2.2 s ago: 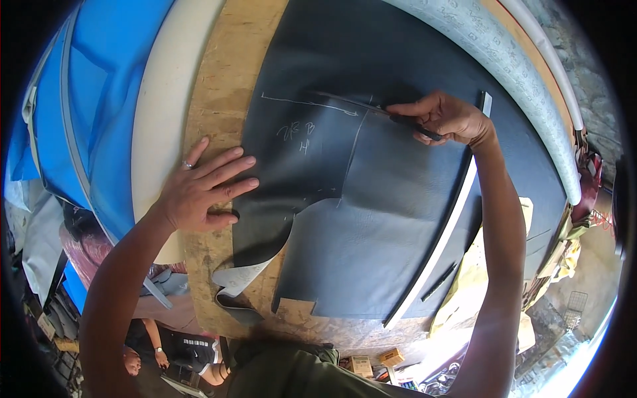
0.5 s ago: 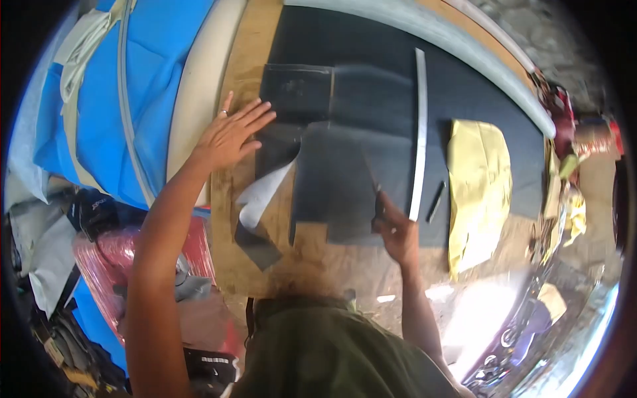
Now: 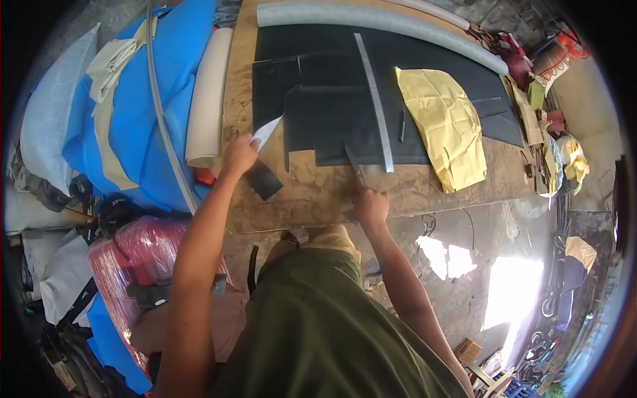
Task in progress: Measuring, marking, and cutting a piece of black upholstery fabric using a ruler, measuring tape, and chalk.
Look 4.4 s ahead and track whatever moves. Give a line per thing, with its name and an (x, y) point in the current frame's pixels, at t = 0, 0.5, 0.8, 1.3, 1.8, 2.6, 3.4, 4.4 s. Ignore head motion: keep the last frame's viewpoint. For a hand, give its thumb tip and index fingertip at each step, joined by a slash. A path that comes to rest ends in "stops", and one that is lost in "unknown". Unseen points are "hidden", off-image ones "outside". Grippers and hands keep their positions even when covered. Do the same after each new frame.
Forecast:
narrow black fabric piece with white backing: (269, 111) (267, 119) (267, 121) (264, 142) (272, 135) (328, 159) (438, 238) (154, 298)
black marking pen: (402, 126) (402, 126) (402, 126) (409, 125) (414, 201) hidden (515, 94) (484, 211)
left hand: (259, 143)/(254, 141) (260, 185)/(244, 183) (263, 192)/(249, 183) (258, 222)/(255, 222) (264, 142)/(258, 143) (413, 108)/(409, 76) (533, 192)/(530, 186) (117, 348)/(122, 365)
right hand: (359, 200)/(360, 186) (406, 160)/(405, 157) (406, 134)/(410, 128) (407, 136)/(406, 129) (405, 208)/(413, 200) (488, 176)/(493, 173) (504, 97)/(511, 95) (478, 197)/(478, 198)

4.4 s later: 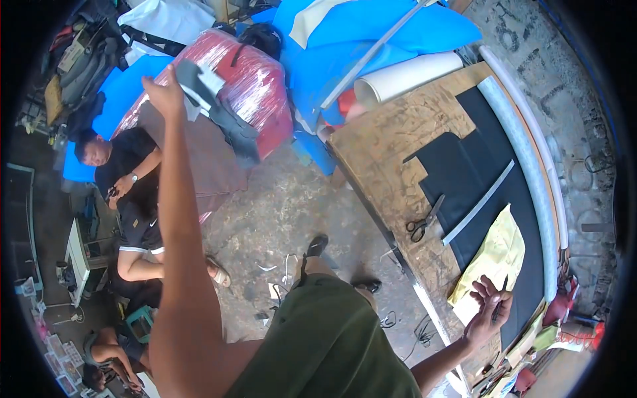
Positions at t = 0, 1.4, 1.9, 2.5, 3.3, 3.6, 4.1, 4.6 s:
black marking pen: (500, 298) (458, 304) (327, 158) (303, 108) (323, 169) (311, 156) (301, 135) hidden
dark grey fabric strip: (239, 137) (239, 137) (239, 137) (239, 137) (229, 111) (231, 112) (198, 66) hidden
left hand: (172, 66)/(148, 78) (247, 163)/(241, 163) (236, 133)/(234, 154) (195, 108)/(202, 108) (239, 143)/(241, 146) (240, 137)/(241, 143) (196, 109)/(204, 111) (198, 104)/(214, 104)
right hand: (498, 294)/(494, 298) (453, 298)/(454, 303) (318, 165)/(326, 178) (300, 116)/(302, 122) (316, 178)/(318, 186) (305, 164)/(308, 172) (299, 140)/(299, 151) (311, 180)/(308, 189)

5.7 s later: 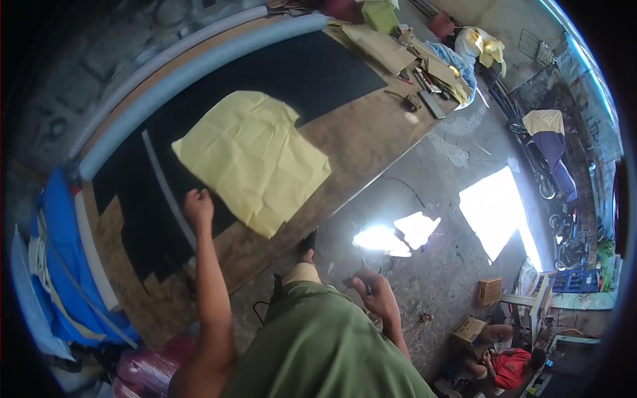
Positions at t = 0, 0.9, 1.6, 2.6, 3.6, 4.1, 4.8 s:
black-handled scissors: (188, 281) hidden hidden (186, 271) (426, 99) (407, 85) (411, 89)
black marking pen: (365, 277) (435, 117) (417, 103) (347, 147) hidden hidden (333, 144)
long metal ruler: (164, 189) (170, 175) (175, 181) (175, 181) (175, 181) (175, 181) (165, 204)
yellow paper pattern: (253, 159) (253, 159) (265, 145) (224, 135) stops
left hand: (206, 188)/(199, 189) (198, 231)/(189, 233) (224, 194)/(215, 195) (193, 279)/(185, 281) (375, 113)/(367, 110) (310, 182)/(303, 181) (175, 242)/(172, 245)
right hand: (353, 281)/(355, 283) (420, 122)/(425, 117) (404, 108)/(409, 94) (343, 161)/(339, 152) (416, 107)/(416, 102) (403, 97)/(405, 93) (323, 160)/(324, 148)

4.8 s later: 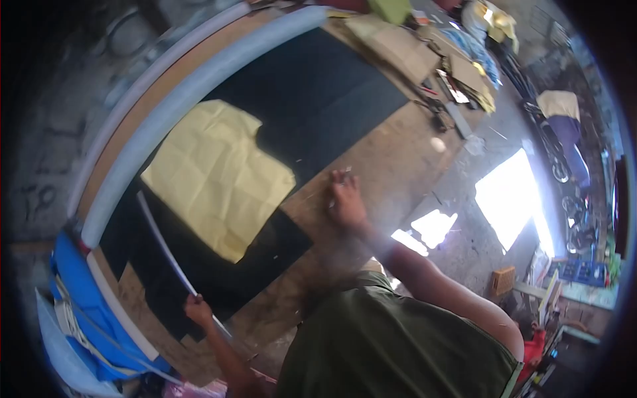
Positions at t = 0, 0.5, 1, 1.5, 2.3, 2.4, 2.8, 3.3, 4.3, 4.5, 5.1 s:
black marking pen: (340, 179) (345, 182) (317, 120) (317, 127) (318, 135) (329, 147) (344, 137) (360, 139) (389, 143) (386, 138) (411, 151)
long metal ruler: (174, 267) (164, 189) (172, 180) stops
large black fabric sheet with rolled end: (244, 154) (244, 154) (244, 154) (244, 154) (254, 194) (259, 192) (246, 194) (247, 193) (242, 197) (242, 196) (255, 193)
left hand: (196, 299)/(193, 301) (152, 225)/(149, 214) (118, 239)/(113, 236) (120, 251)/(110, 247) (128, 267)/(120, 267) (151, 280)/(143, 280) (221, 328)/(202, 326) (215, 343)/(199, 342) (227, 333)/(229, 336) (223, 333)/(229, 334) (219, 340)/(222, 348)
right hand: (331, 199)/(331, 186) (336, 198)/(336, 175) (311, 132)/(313, 116) (307, 140)/(311, 124) (306, 152)/(313, 136) (316, 153)/(321, 140) (336, 151)/(337, 143) (370, 130)/(379, 124) (363, 141)/(380, 135) (366, 139)/(381, 133) (395, 151)/(408, 148)

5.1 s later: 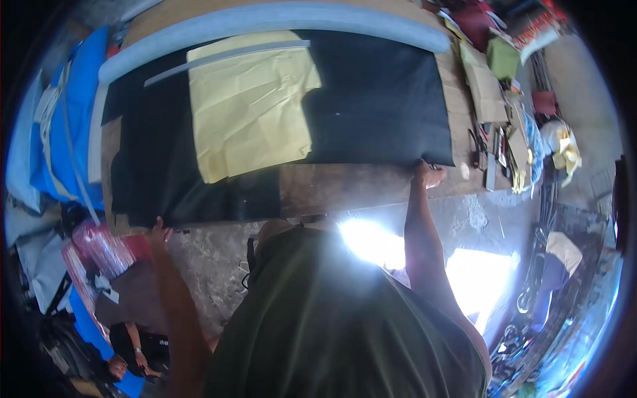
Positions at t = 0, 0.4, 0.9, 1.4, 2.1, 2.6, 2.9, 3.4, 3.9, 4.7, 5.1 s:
black marking pen: (434, 169) (436, 157) (441, 152) (441, 154) (449, 157) (449, 158) (446, 155) (382, 93) (278, 39) (299, 13) (280, 13)
long metal ruler: (223, 56) (223, 56) (223, 56) (223, 56) (223, 56) (223, 56) (223, 56) (223, 56) (222, 61) (232, 8) (215, 22)
yellow paper pattern: (252, 102) (252, 102) (252, 102) (252, 102) (252, 102) (252, 102) (252, 102) (237, 110) (254, 106) (204, 103) (199, 107)
large black fabric sheet with rolled end: (279, 114) (280, 112) (296, 118) (307, 101) (275, 103) stops
left hand: (158, 213)/(154, 223) (146, 181)/(130, 191) (315, 42)/(314, 13) outside (361, 117)/(356, 93) (348, 155)/(327, 140) (319, 159)/(302, 154) (209, 179)/(200, 186) (229, 138)/(209, 124) (126, 142)/(135, 130) (122, 168)/(126, 166)
right hand: (422, 159)/(433, 165) (428, 152)/(440, 152) (425, 153)/(439, 141) (424, 155)/(436, 144) (433, 164)/(440, 151) (443, 170)/(441, 157) (440, 166)/(438, 158) (371, 104)/(370, 95) (279, 56)/(271, 47) (288, 31)/(285, 24) (276, 31)/(269, 24)

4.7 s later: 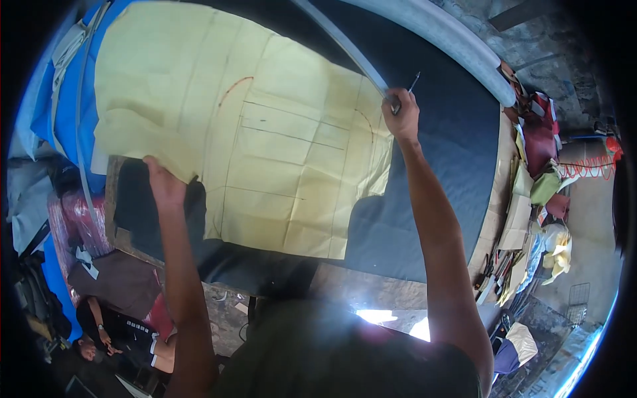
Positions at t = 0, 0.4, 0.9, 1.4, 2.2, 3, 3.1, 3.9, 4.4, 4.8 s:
black marking pen: (409, 90) (383, 69) (315, 120) (302, 162) (283, 228) hidden hidden (462, 226) hidden hidden
long metal ruler: (338, 38) (305, 39) (327, 56) stops
yellow paper pattern: (254, 134) (247, 138) (238, 145) (239, 146) (236, 137) stops
dark flat metal weight: hidden hidden (281, 252) (281, 252) (276, 256) (393, 260) (452, 250) (492, 220) stops
left hand: (148, 158)/(163, 144) (136, 180)/(141, 174) (156, 152)/(164, 141) (165, 247)/(160, 240) (238, 274)/(236, 267) (275, 280)/(260, 264) (275, 284)/(258, 270) (392, 244)/(393, 222) (408, 260)/(406, 236) (345, 263)/(324, 252)
right hand: (387, 104)/(388, 94) (369, 87)/(365, 76) (302, 143)/(305, 124) (318, 190)/(321, 170) (291, 249)/(284, 243) (395, 269)/(398, 261) (442, 262)/(449, 258) (454, 231)/(468, 220) (472, 269)/(478, 266) (474, 276)/(481, 274)

